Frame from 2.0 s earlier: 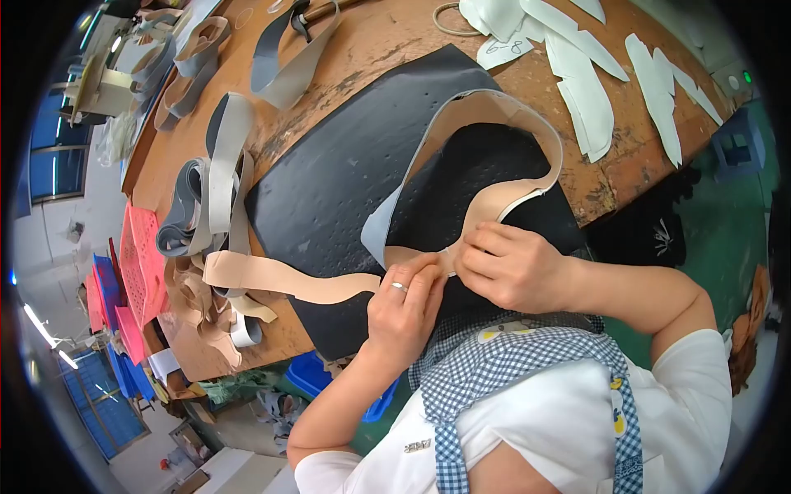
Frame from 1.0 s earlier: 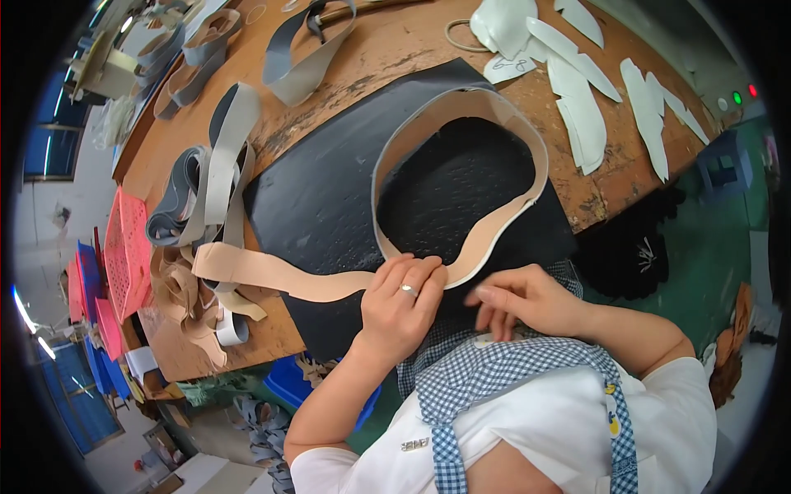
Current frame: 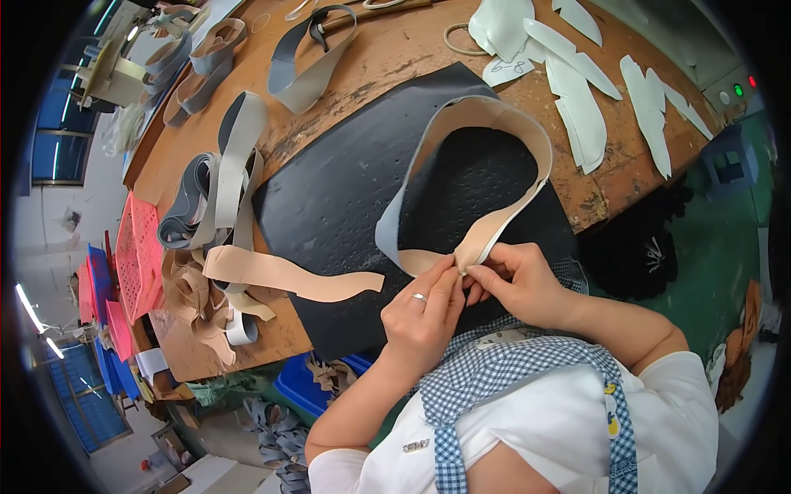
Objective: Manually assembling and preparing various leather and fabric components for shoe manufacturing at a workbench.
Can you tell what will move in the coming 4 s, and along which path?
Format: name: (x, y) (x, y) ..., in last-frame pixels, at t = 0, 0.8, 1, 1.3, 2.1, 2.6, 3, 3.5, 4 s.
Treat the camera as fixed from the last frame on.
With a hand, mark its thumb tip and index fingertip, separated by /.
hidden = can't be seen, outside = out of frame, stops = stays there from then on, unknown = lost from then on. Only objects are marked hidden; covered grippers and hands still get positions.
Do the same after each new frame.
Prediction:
grey leather loop with tan lining: (470, 185) (457, 189) (461, 202) (467, 206) (464, 208) stops
left hand: (455, 282)/(453, 270) (463, 275)/(462, 267) (467, 285)/(459, 271) (460, 287)/(459, 279) (452, 287)/(460, 276) (436, 263)/(431, 261) (449, 287)/(452, 274) (447, 281)/(449, 271) (456, 293)/(457, 270)
right hand: (471, 270)/(464, 272) (500, 292)/(497, 280) (510, 296)/(494, 276) (509, 295)/(492, 277) (488, 304)/(476, 283) (496, 298)/(474, 280) (493, 303)/(478, 284) (495, 301)/(474, 283) (495, 303)/(481, 286)

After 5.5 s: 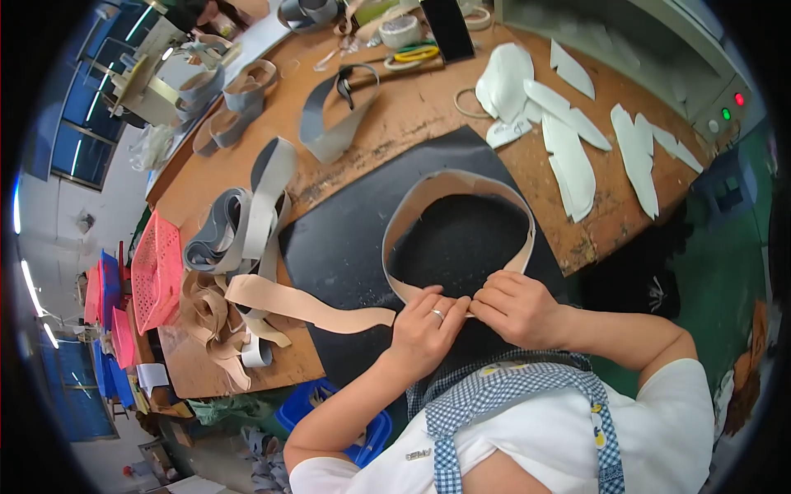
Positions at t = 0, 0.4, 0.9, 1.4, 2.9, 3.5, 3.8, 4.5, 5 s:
grey leather loop with tan lining: (459, 241) (451, 234) (447, 294) (472, 275) (421, 190) stops
white notched reinforcement piece: (569, 114) (569, 114) (569, 114) (569, 114) (565, 110) (647, 52) (646, 53) hidden hidden
white notched reinforcement piece: hidden hidden hidden hidden hidden hidden hidden (639, 46) (574, 269)
left hand: (459, 316)/(467, 299) (452, 299)/(458, 285) (411, 229)/(415, 209) (440, 193)/(445, 193) (569, 285)/(580, 247) (532, 265)/(544, 256) (537, 265)/(545, 256) (546, 263)/(554, 250) (572, 280)/(568, 255)
right hand: (486, 317)/(478, 305) (471, 237)/(485, 220) (438, 216)/(441, 213) (470, 201)/(479, 192) (592, 144)/(596, 136) (652, 68)/(647, 66) (648, 62)/(652, 61) (644, 30)/(645, 30) (574, 253)/(551, 205)

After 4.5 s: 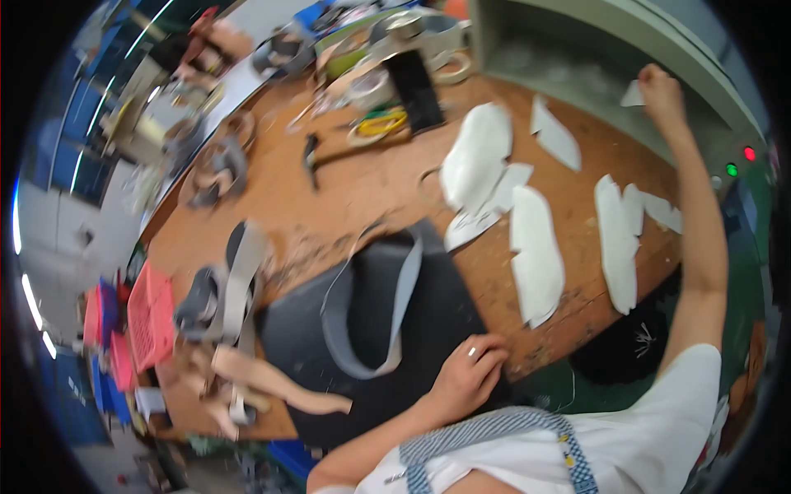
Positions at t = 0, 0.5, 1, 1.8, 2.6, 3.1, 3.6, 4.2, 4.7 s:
grey leather loop with tan lining: (370, 304) (370, 304) (370, 304) (354, 314) (353, 317) stops
white notched reinforcement piece: (634, 95) (489, 417) (439, 387) (416, 357) (405, 356) (387, 360) (388, 366) (401, 368) (395, 367)
left hand: (498, 363)/(506, 354) (493, 417)/(491, 396) (433, 428)/(438, 429) (388, 356)/(398, 337) (380, 366)/(393, 350) (375, 378)/(380, 363) (368, 378)/(377, 363) (371, 372)/(389, 362) (377, 376)/(387, 366)
right hand: (642, 75)/(643, 75) (483, 414)/(465, 374) (499, 373)/(450, 435) (411, 363)/(407, 336) (399, 360)/(398, 342) (387, 358)/(392, 352) (387, 378)/(387, 359) (395, 370)/(394, 353) (392, 366)/(396, 357)

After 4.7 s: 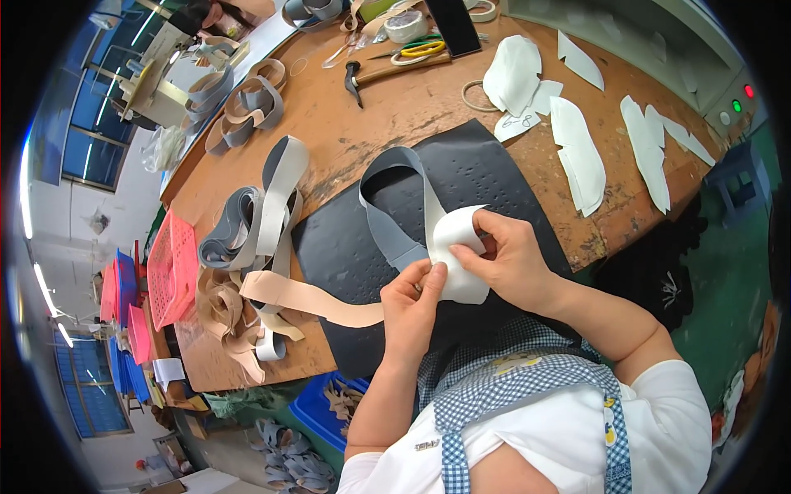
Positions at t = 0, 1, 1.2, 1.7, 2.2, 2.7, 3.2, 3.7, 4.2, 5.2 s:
grey leather loop with tan lining: (403, 216) (407, 214) (404, 216) (406, 217) (431, 195) (458, 204) (457, 208) (470, 202) (497, 200) (523, 198)
white notched reinforcement piece: (457, 254) (443, 257) (441, 255) (444, 257) (433, 246) (453, 256) (456, 260) (441, 246) (475, 235) (508, 245)
left hand: (438, 265)/(446, 259) (434, 272)/(436, 259) (436, 274)/(436, 257) (440, 280)/(432, 251) (426, 251)/(426, 223) (424, 252)/(420, 248) (431, 261)/(417, 255) (428, 236)/(411, 224) (463, 214)/(448, 203) (499, 202)/(495, 193)
right hand: (456, 249)/(459, 240) (439, 244)/(445, 230) (442, 231)/(449, 215) (441, 225)/(449, 201) (442, 261)/(411, 206) (480, 267)/(461, 233) (468, 215)/(471, 240) (469, 276)/(461, 245) (491, 253)/(486, 240) (518, 248)/(502, 247)

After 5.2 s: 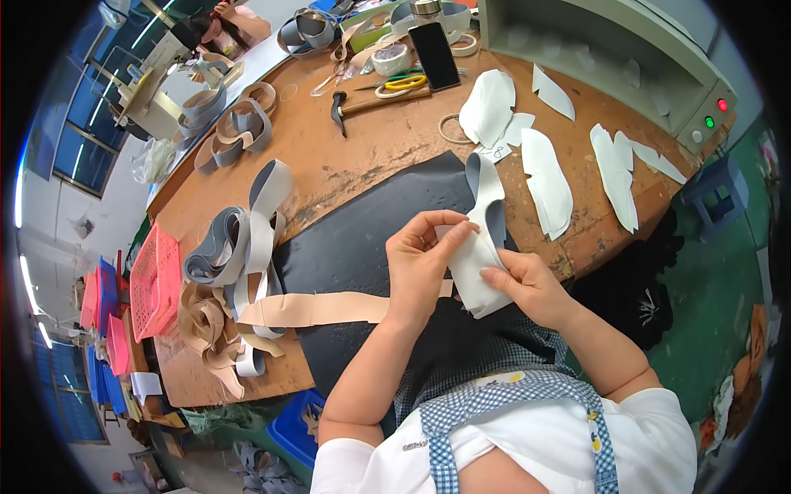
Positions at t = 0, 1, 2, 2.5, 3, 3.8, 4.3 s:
grey leather loop with tan lining: (486, 222) (484, 220) (461, 203) (456, 206) (448, 207) (446, 222) (474, 291)
white notched reinforcement piece: (476, 267) (482, 258) (450, 216) (443, 216) (440, 209) (425, 230) (487, 256)
left hand: (467, 227)/(463, 220) (441, 226)/(438, 221) (456, 239)/(457, 221) (439, 239)/(437, 227) (423, 234)/(425, 224) (409, 227)/(415, 224) (461, 296)/(478, 261)
right hand: (485, 270)/(470, 269) (491, 253)/(477, 251) (458, 192)/(468, 222) (452, 181)/(456, 220) (461, 162)/(439, 205) (426, 212)/(440, 235) (530, 147)/(504, 137)

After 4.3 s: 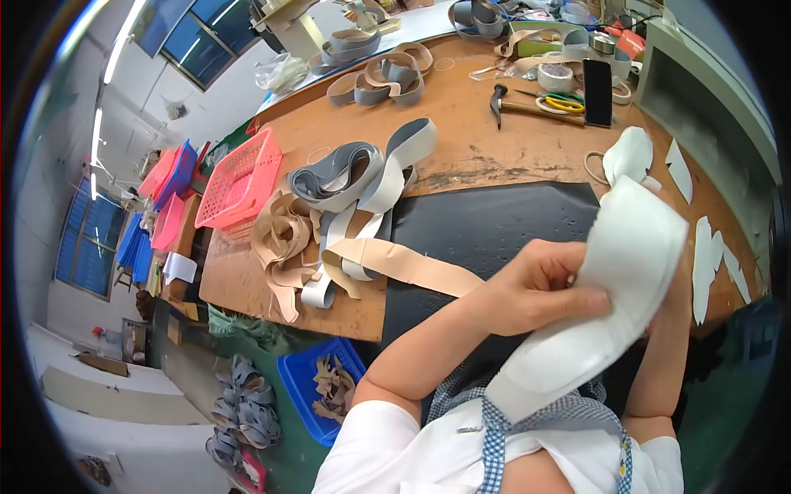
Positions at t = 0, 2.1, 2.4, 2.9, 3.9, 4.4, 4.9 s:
grey leather loop with tan lining: (591, 309) (373, 236) stops
white notched reinforcement piece: (612, 284) (363, 251) stops
wavy tan lining strip: (414, 268) (512, 274) (531, 275) (579, 291) (519, 245) stops
blue-grey leather loop with pale inside: hidden (448, 210) (448, 210) (448, 210) (511, 238) (519, 253) (519, 252)
left hand: (600, 304)/(620, 281) (503, 271)/(498, 265) (531, 279)/(526, 254) (464, 274)/(470, 235) (511, 284)/(512, 269) (520, 284)/(515, 269) (520, 286)/(518, 266)
right hand: (671, 212)/(651, 194) (517, 297)/(509, 280) (569, 251)/(552, 264) (600, 305)/(587, 305) (543, 270)/(530, 264) (548, 285)/(532, 273) (544, 283)/(536, 272)

